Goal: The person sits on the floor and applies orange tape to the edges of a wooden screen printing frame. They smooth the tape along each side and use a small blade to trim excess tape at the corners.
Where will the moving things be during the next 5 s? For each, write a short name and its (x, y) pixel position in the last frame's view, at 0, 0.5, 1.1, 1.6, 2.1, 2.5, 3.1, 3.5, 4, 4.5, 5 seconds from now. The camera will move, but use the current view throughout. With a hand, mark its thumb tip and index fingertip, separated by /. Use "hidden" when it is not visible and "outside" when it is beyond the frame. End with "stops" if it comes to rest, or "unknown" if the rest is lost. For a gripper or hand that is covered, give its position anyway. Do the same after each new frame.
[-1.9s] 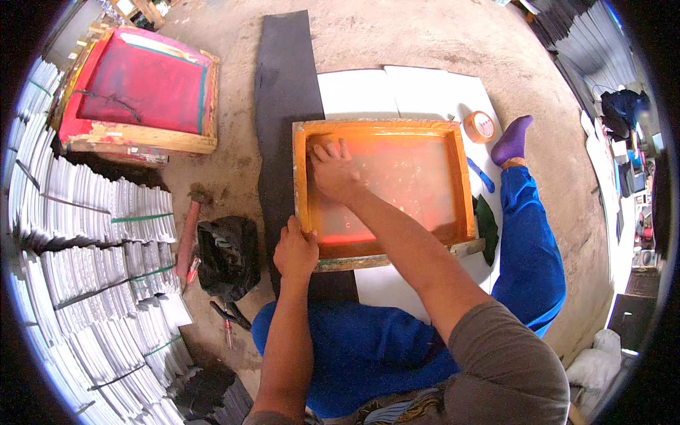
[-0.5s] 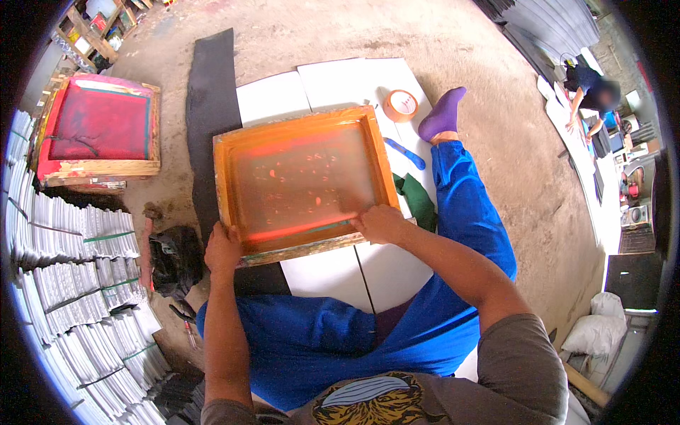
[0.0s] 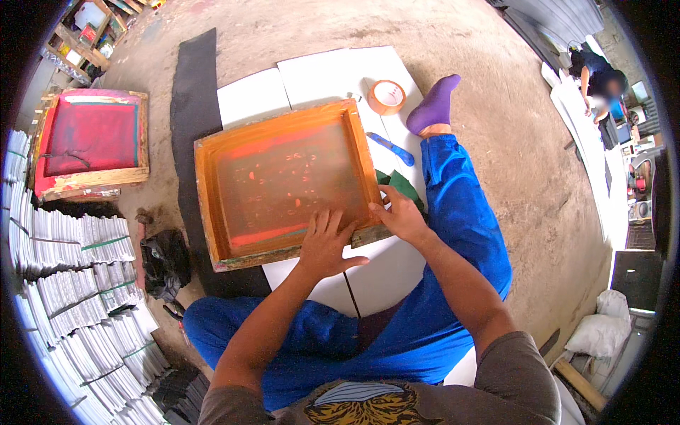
left hand: (364, 258)/(350, 222) (365, 256)/(358, 218) (372, 247)/(363, 231) (335, 257)/(330, 236) (361, 261)/(354, 234) (364, 255)/(369, 236) (381, 253)/(375, 239) (384, 252)/(374, 237) (377, 253)/(367, 232) (367, 257)/(353, 235) (328, 261)/(316, 241)
right hand: (374, 204)/(382, 187) (368, 201)/(379, 189) (369, 199)/(380, 189) (375, 255)/(368, 227) (382, 250)/(374, 216) (385, 250)/(381, 210) (382, 250)/(384, 206) (384, 245)/(384, 207) (382, 248)/(379, 215) (381, 247)/(377, 218) (342, 173)/(357, 144)

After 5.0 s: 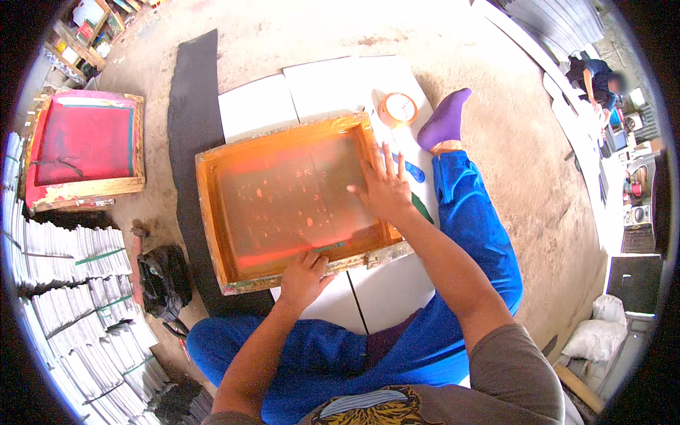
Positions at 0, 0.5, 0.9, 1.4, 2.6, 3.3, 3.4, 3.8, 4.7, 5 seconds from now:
orange tape roll: (397, 109) (397, 109) (396, 111) (390, 181) (379, 288) (378, 281) (378, 283) (375, 294) (393, 283) (395, 265)
left hand: (334, 279)/(323, 258) (333, 275)/(322, 259) (334, 275)/(322, 258) (305, 224)/(312, 197) (319, 302)/(309, 292) (332, 279)/(308, 277) (329, 279)/(306, 273) (327, 264)/(319, 247) (257, 262)/(260, 260) (235, 267)/(237, 268)
right hand: (350, 189)/(365, 158) (387, 141)/(392, 122) (401, 129)/(399, 122) (406, 218)/(409, 202) (400, 299)/(401, 290) (401, 294)/(403, 280) (401, 294)/(404, 279) (400, 301)/(403, 282) (396, 286)/(388, 259) (407, 263)/(402, 238)

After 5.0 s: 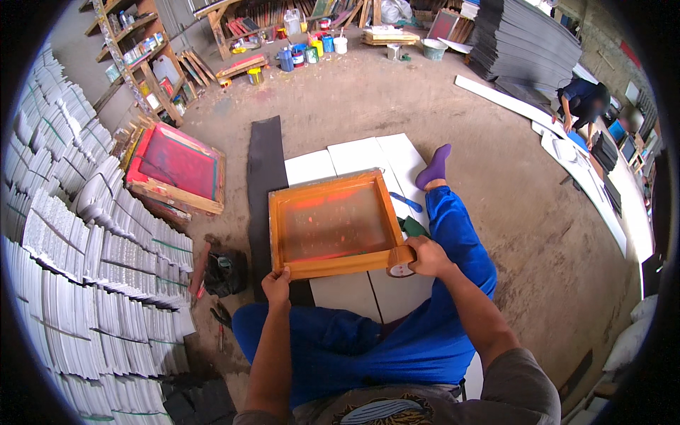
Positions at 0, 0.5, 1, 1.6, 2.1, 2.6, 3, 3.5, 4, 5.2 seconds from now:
orange tape roll: (401, 261) (398, 269) (394, 264) (408, 235) (412, 244) (411, 249) (406, 247) (415, 251) stops
left hand: (286, 266)/(287, 269) (296, 269)/(295, 272) (296, 272)/(294, 274) (274, 259)/(275, 261) (282, 273)/(279, 274) (284, 276)/(281, 277) (284, 274)/(280, 278) (277, 274)/(270, 276) stops
right hand: (411, 264)/(406, 245) (409, 274)/(410, 262) (411, 271)/(410, 255) (418, 249)/(411, 234) (416, 267)/(413, 248) (415, 263)/(414, 252) (415, 257)/(414, 248) (415, 271)/(416, 252) (418, 272)/(413, 258) (419, 264)/(413, 248)

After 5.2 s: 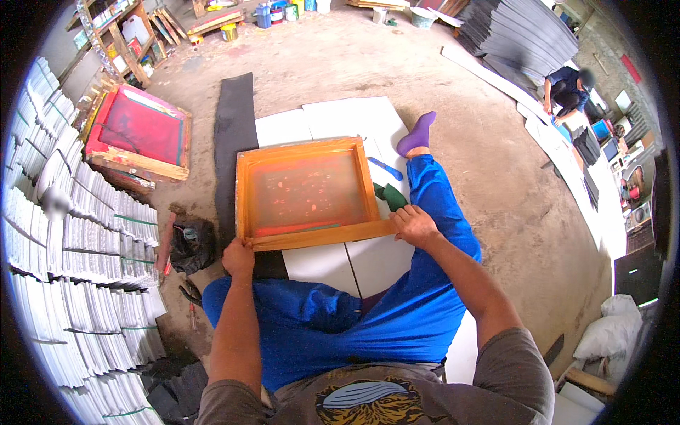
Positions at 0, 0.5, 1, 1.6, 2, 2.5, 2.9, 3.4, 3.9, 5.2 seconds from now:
orange tape roll: (402, 224) (404, 224) (409, 219) (409, 219) (409, 219) (409, 219) (409, 219) (409, 219) (409, 219) (385, 141)
blue utility knife: (386, 168) (386, 168) (386, 168) (380, 165) (384, 167) (388, 226) (382, 231) (382, 234) (391, 239) (385, 147)
right hand: (397, 235)/(393, 218) (401, 228)/(397, 223) (365, 258)/(373, 221) (378, 178)/(384, 168) (388, 177)/(390, 171) (391, 239)/(389, 221) (385, 245)/(384, 229) (384, 250)/(383, 232) (397, 254)/(397, 235) (379, 155)/(388, 152)

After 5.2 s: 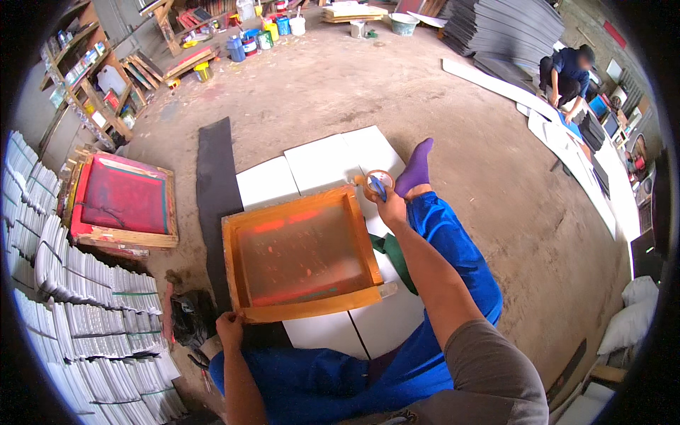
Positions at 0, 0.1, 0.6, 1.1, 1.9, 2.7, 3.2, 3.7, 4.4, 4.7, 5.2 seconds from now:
blue utility knife: (379, 188) (378, 188) (385, 225) (391, 227) stops
strip of orange tape: (311, 308) (312, 308) (309, 304) (298, 302) (304, 298) (296, 290) (301, 284) (306, 291) (304, 292) (306, 296) (309, 300)
left hand: (241, 314)/(236, 316) (241, 314)/(236, 317) (237, 309)/(234, 312) (230, 307)/(229, 308) (227, 314)/(221, 313) (209, 301)/(208, 300) (225, 297)/(223, 297) (235, 304)/(232, 305) (230, 307)/(223, 301) (232, 312)/(225, 307) (233, 315)/(231, 312)
right hand: (375, 197)/(384, 190) (373, 195)/(383, 189) (383, 241)/(390, 226) (363, 288)/(365, 279) (379, 284)/(377, 277) (385, 272)/(385, 268) (382, 263)/(384, 261) (383, 268)/(383, 264) (381, 273)/(379, 270) (382, 275)/(378, 272) (383, 283)/(379, 280)

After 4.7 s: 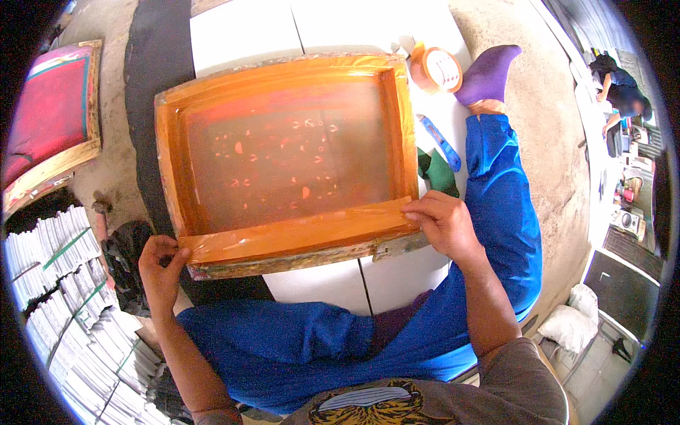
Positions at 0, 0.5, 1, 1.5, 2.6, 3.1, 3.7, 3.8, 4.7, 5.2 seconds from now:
blue utility knife: (439, 142) (439, 142) (439, 142) (439, 142) (439, 142) (439, 142) (439, 142) (439, 142) (439, 142) (424, 125)
strip of orange tape: (300, 232) (303, 236) (301, 246) (302, 251) (304, 251) (305, 253) (302, 253) (301, 253) (293, 251) (293, 251)
left hand: (184, 251)/(173, 244) (187, 254)/(183, 249) (193, 257)/(192, 249) (199, 261)/(198, 255) (200, 260)/(199, 256) (200, 265)/(197, 262) (231, 273)/(223, 249) (229, 271)/(222, 249) (232, 248)/(225, 223) (346, 238)/(342, 209)
right hand: (415, 214)/(411, 207) (412, 221)/(406, 215) (409, 226)/(399, 223) (413, 225)/(398, 224) (413, 223)/(401, 223) (413, 228)/(403, 225) (387, 246)/(380, 220) (387, 244)/(380, 220) (381, 212)/(387, 187) (426, 139)/(434, 129)

